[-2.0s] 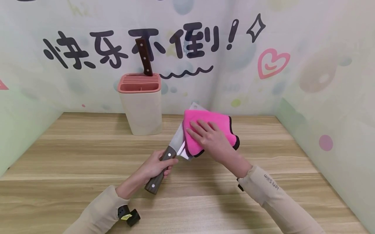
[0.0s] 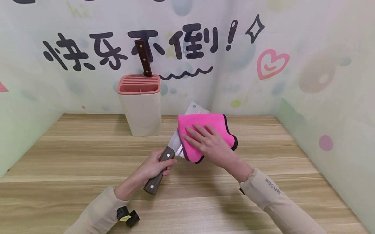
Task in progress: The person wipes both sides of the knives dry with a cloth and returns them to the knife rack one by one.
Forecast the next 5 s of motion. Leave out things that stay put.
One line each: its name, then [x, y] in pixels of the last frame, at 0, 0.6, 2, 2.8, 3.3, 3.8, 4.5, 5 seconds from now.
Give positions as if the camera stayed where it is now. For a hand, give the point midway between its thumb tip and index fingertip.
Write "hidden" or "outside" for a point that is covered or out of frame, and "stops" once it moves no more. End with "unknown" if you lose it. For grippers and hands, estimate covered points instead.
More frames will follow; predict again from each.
pink cloth with black trim: [205, 136] [215, 128] [220, 127] [203, 140] [199, 143] [200, 141] [213, 130] [222, 124]
right hand: [192, 140] [201, 129] [205, 129] [189, 145] [186, 150] [188, 149] [199, 132] [208, 125]

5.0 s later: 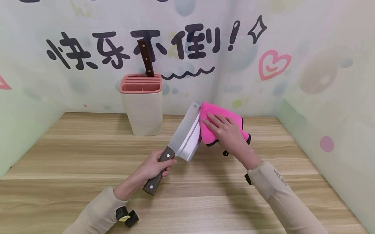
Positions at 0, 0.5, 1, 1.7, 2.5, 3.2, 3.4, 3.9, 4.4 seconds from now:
pink cloth with black trim: [223, 124] [225, 125] [219, 129] [207, 140] [206, 144] [218, 133] [223, 128] [225, 126] [220, 129]
right hand: [209, 125] [211, 124] [205, 131] [194, 144] [195, 151] [207, 135] [210, 130] [212, 127] [206, 130]

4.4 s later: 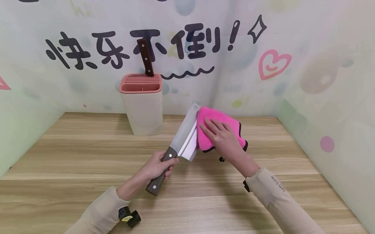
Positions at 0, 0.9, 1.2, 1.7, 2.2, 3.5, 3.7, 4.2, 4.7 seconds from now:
steel cleaver with dark wooden handle: [181, 143] [178, 140] [178, 139] [181, 134] [181, 127] [179, 123] [180, 123] [183, 125] [184, 126]
pink cloth with black trim: [220, 129] [203, 141] [200, 142] [194, 144] [191, 152] [191, 169] [193, 165] [195, 149] [198, 140]
left hand: [176, 162] [176, 152] [175, 149] [173, 144] [170, 136] [173, 134] [172, 136] [175, 133] [177, 137]
right hand: [206, 130] [190, 144] [186, 143] [179, 146] [175, 154] [174, 175] [175, 170] [179, 150] [183, 139]

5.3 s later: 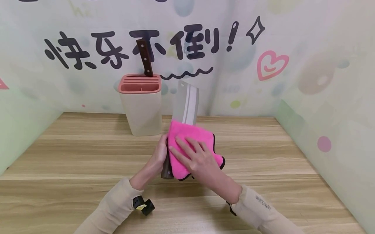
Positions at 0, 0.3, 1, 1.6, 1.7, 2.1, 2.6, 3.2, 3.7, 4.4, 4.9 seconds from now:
pink cloth with black trim: [193, 149] [192, 160] [191, 167] [193, 162] [193, 161] [194, 153] [197, 146] [200, 145] [201, 145] [201, 146] [200, 147]
left hand: [173, 135] [171, 135] [170, 132] [171, 135] [171, 135] [173, 134] [175, 138] [177, 139] [181, 143] [182, 142] [181, 137]
right hand: [177, 151] [174, 163] [176, 175] [176, 168] [176, 166] [178, 154] [183, 146] [186, 146] stops

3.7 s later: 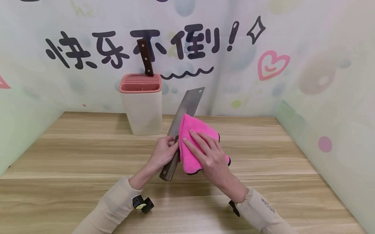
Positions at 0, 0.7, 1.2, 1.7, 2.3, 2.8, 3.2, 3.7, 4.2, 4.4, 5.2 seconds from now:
steel cleaver with dark wooden handle: [180, 127] [180, 126] [180, 125] [179, 124] [177, 122] [176, 122] [173, 123] [176, 125] stops
pink cloth with black trim: [202, 144] [201, 145] [201, 147] [200, 153] [198, 167] [195, 173] [196, 170] [199, 161] [200, 149] stops
left hand: [181, 143] [183, 141] [181, 137] [181, 135] [178, 134] [177, 132] [176, 134] stops
right hand: [186, 146] [188, 146] [186, 147] [183, 155] [180, 171] [178, 181] [178, 175] [181, 162] [184, 148] [185, 145] [181, 149]

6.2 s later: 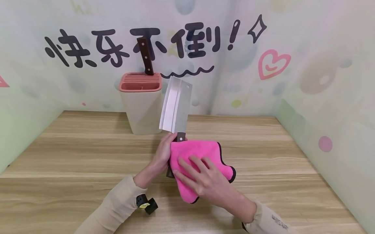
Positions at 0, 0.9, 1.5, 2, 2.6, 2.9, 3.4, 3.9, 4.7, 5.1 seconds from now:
steel cleaver with dark wooden handle: [177, 123] [177, 123] [179, 125] [178, 126] [179, 129] [180, 132] [181, 137] [182, 141] [184, 144] [185, 144]
pink cloth with black trim: [199, 168] [199, 173] [201, 167] [201, 159] [203, 153] [203, 147] [208, 138] [216, 131] [226, 122] [227, 123]
left hand: [178, 135] [179, 135] [179, 139] [178, 138] [181, 137] [186, 143] [187, 153] [185, 158] [186, 162] [186, 163]
right hand: [183, 172] [181, 180] [182, 170] [182, 161] [186, 153] [189, 148] [193, 141] [202, 132] [214, 121] [211, 123]

